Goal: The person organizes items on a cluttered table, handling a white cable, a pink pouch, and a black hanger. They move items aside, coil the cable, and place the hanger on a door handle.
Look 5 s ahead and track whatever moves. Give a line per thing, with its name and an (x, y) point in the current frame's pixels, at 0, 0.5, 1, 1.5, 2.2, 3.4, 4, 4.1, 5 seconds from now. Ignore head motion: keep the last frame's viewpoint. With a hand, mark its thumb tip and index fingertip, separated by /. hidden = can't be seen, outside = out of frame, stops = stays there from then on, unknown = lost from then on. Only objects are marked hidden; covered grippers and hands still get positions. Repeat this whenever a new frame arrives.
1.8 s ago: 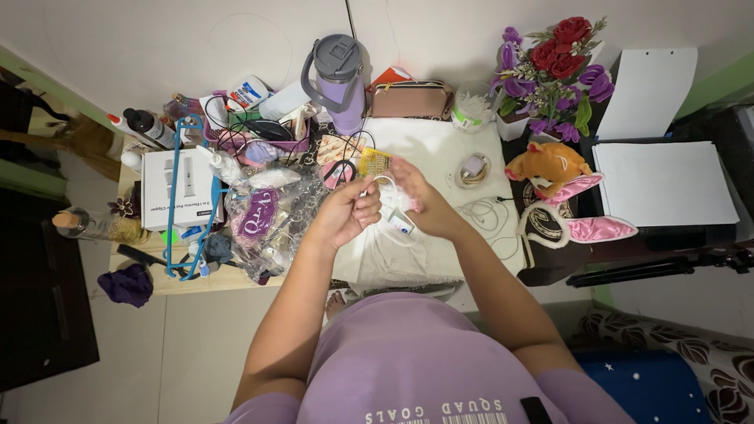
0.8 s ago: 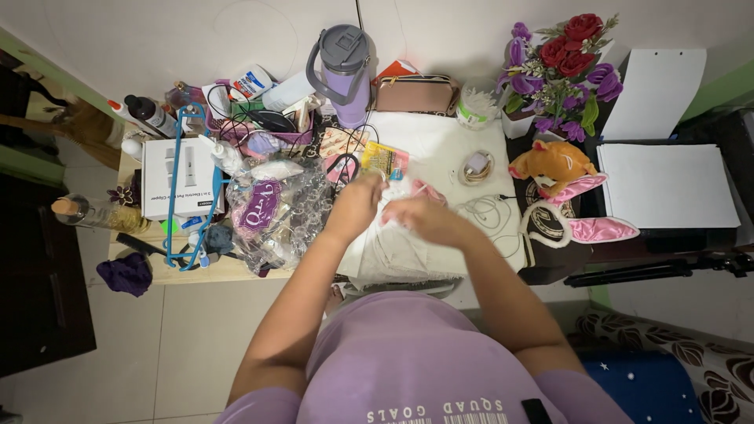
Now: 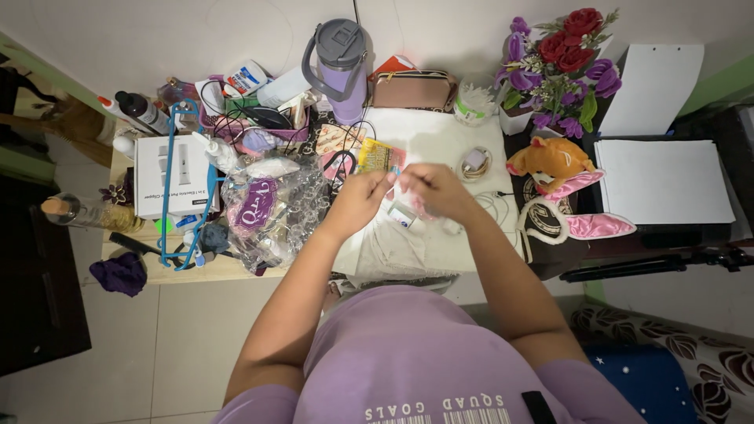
white earphone cable: (392, 177) (384, 163) (372, 157) (373, 158) (353, 150) (380, 170) (380, 162) (380, 160) (416, 185)
left hand: (392, 177)/(387, 193) (390, 164)/(387, 175) (344, 145)/(356, 170) (371, 155)/(375, 161) (354, 144)/(356, 146) (383, 164)/(380, 168) (365, 156)/(377, 169) (376, 161)/(382, 170) (405, 176)/(399, 180)
right hand: (408, 181)/(409, 195) (384, 207)/(386, 213) (399, 189)/(396, 203) (395, 197)/(382, 191) (414, 198)/(405, 180) (386, 208)/(381, 211) (382, 202)/(378, 209) (381, 208)/(377, 214) (410, 178)/(398, 174)

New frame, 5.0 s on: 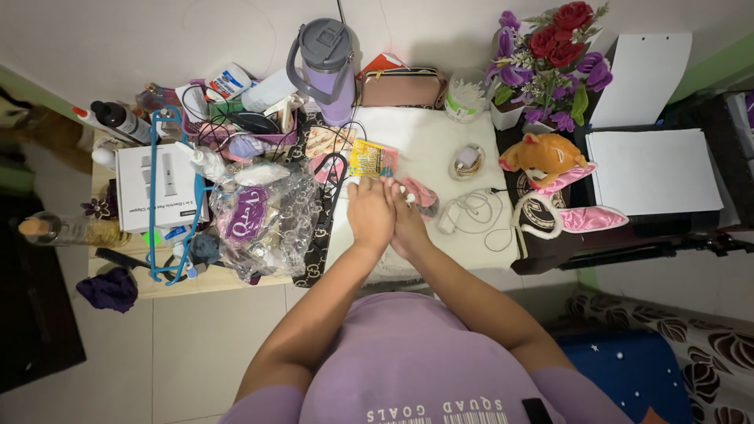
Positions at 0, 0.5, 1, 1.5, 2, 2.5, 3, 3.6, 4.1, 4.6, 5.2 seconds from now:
white earphone cable: (403, 194) (401, 206) (417, 191) (401, 205) (410, 216) (407, 216) (402, 211) (395, 212) (407, 213) (407, 213) (412, 208)
cream floral pouch: (326, 141) (326, 141) (324, 151) (377, 202) (401, 224) (398, 222) (393, 223) (389, 219) (398, 224) (401, 215) (405, 214)
left hand: (391, 186)/(385, 190) (334, 165)/(320, 154) (320, 154)/(319, 147) (364, 191)/(364, 191) (401, 230)/(397, 215) (402, 230)/(405, 216) (395, 234)/(400, 216) (388, 223)/(386, 207) (405, 251)/(393, 233) (411, 235)/(409, 212) (420, 237)/(409, 225)
right hand: (397, 188)/(384, 182) (399, 188)/(394, 188) (413, 176)/(404, 177) (391, 199)/(391, 186) (403, 212)/(396, 219) (400, 216)/(395, 207) (394, 220)/(392, 219) (396, 220)/(402, 211) (411, 216)/(402, 204) (416, 217)/(406, 188) (416, 228)/(412, 203)

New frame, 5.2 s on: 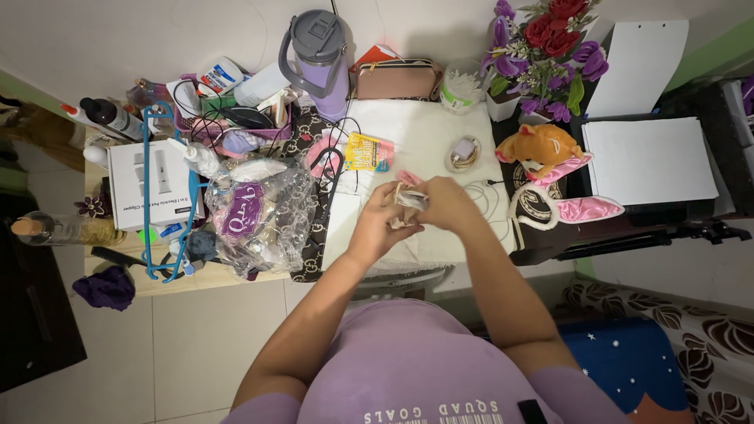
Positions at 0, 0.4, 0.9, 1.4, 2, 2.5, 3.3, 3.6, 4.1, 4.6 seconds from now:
cream floral pouch: (404, 206) (410, 210) (412, 195) (408, 177) (460, 103) stops
charger with coiled cable: (462, 152) (462, 152) (462, 152) (462, 152) (470, 136) (462, 130) stops
loose white cable: (483, 204) (483, 204) (483, 204) (483, 204) (483, 204) (483, 204) (481, 152) (474, 113) (490, 140) (490, 140)
yellow spouted sachet: (369, 153) (369, 153) (369, 153) (369, 153) (369, 153) (369, 153) (369, 153) (369, 153) (382, 150) (417, 127)
left hand: (419, 230)/(408, 218) (427, 232)/(419, 221) (431, 228)/(419, 195) (397, 169)/(390, 171) (438, 113)/(428, 97) (464, 185)/(464, 145) (474, 148)/(468, 134) (471, 127)/(463, 98) (377, 151)/(355, 127) (401, 132)/(411, 106)
right hand: (415, 220)/(411, 196) (416, 219)/(407, 202) (423, 213)/(417, 205) (491, 176)/(490, 169) (458, 147)/(488, 123) (486, 159)/(488, 147) (502, 146)/(504, 135) (478, 123)/(491, 97) (450, 178)/(456, 149) (410, 136)/(416, 120)

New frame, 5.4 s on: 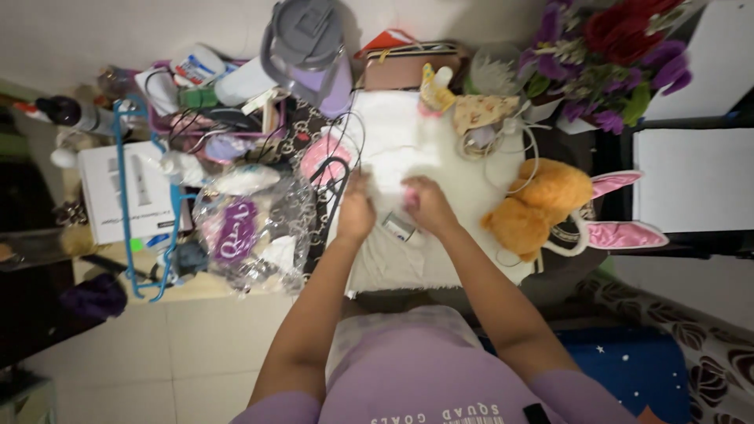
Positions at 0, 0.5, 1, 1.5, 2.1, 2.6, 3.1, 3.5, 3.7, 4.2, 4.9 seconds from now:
white roll-on deodorant: (402, 228) (395, 223) (418, 130) (408, 104) (410, 97) stops
pink item in clear packet: (411, 196) (425, 206) (425, 206) (425, 206) (431, 233) (338, 215) (328, 216) (318, 200) (295, 184) (391, 178) (493, 170)
pink item in barcoded packet: (325, 161) (325, 161) (325, 161) (325, 161) (325, 161) (325, 161) (320, 160) (341, 161) (368, 159) (403, 196) (494, 173)
left hand: (364, 199)/(368, 176) (342, 228)/(349, 205) (380, 224)/(366, 195) (382, 183)/(378, 151) (352, 241)/(343, 216) (338, 217)/(340, 232) (327, 221)/(325, 219) (324, 217)/(320, 216) (308, 200)/(302, 199) (404, 210)/(398, 194) (448, 222)/(445, 190)
right hand: (409, 205)/(403, 186) (401, 241)/(405, 210) (412, 141)/(420, 122) (413, 124)/(418, 94) (426, 224)/(442, 204) (377, 180)/(369, 178) (329, 162)/(340, 131) (354, 166)/(359, 154) (385, 169)/(386, 157) (416, 211)/(424, 203) (494, 185)/(513, 170)

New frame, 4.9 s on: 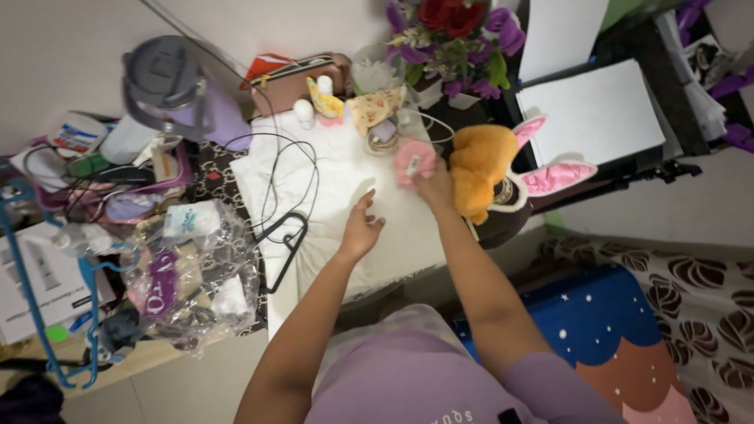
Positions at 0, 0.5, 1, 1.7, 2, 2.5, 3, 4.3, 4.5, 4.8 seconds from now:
yellow spouted sachet: (326, 100) (326, 100) (326, 100) (326, 100) (326, 100) (326, 100) (333, 89) (328, 66) (332, 67) (352, 87)
long white box: (282, 294) (282, 294) (288, 295) (297, 295) (326, 270) (381, 216) (304, 156) (294, 111) stops
black plastic hanger: (273, 245) (276, 238) (286, 239) (289, 227) (289, 214) (283, 217) stops
clear plastic bag with purple label: (188, 278) (188, 278) (208, 266) (169, 269) (160, 280) (198, 293) stops
left hand: (382, 221)/(371, 192) (302, 257)/(296, 238) (294, 265)/(290, 251) (289, 250)/(286, 236) (293, 244)/(290, 232) (368, 228)/(362, 218) (321, 164)/(322, 169) (322, 125)/(329, 127) (328, 112)/(334, 117) (307, 124)/(316, 131)
right hand: (415, 174)/(430, 156) (380, 209)/(385, 192) (313, 256)/(309, 225) (305, 294)/(301, 247) (342, 244)/(344, 215) (389, 200)/(395, 179) (344, 104)/(352, 78) (327, 71)/(335, 55) (333, 75)/(338, 49) (345, 103)/(351, 79)

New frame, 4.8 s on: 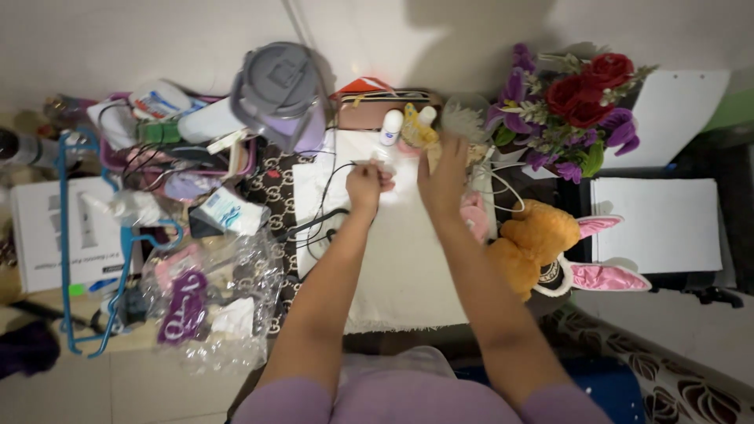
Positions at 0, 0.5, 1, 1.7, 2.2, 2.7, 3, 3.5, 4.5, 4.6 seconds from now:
black plastic hanger: (316, 228) (335, 230) (273, 271) (304, 281) (339, 358) (280, 407) (264, 386) (284, 328) (308, 286) (301, 291)
clear plastic bag with purple label: (212, 304) (218, 331) (198, 387) (243, 394) outside outside outside (259, 394) (286, 369) (283, 373)
dark plastic hanger: (21, 388) (21, 388) (21, 388) (21, 388) (21, 388) (198, 376) (183, 361) (212, 353) (284, 309) (284, 264)
maroon strap: hidden hidden (243, 295) (243, 295) (243, 295) (243, 295) (284, 297) (296, 280) (288, 243) (292, 243)
pink item in labelled packet: (177, 261) (177, 261) (177, 261) (177, 261) (177, 261) (177, 261) (177, 261) (226, 293) (243, 283) (262, 272)
white and blue wipes pack: (230, 212) (230, 212) (230, 212) (230, 212) (230, 212) (230, 212) (230, 212) (241, 246) (229, 246) (229, 246)
left hand: (372, 164)/(379, 172) (313, 227)/(313, 213) (222, 366)/(199, 336) (203, 404)/(178, 380) outside outside outside (139, 407)/(155, 407) (178, 364)/(195, 363) (169, 375)/(187, 373)
right hand: (423, 162)/(438, 142) (342, 245)/(329, 224) (273, 334)/(254, 311) (286, 349)/(264, 347) outside (294, 346)/(282, 332) (280, 327)/(275, 302) (316, 306)/(317, 304) (389, 297)/(379, 295) (388, 278)/(380, 284)

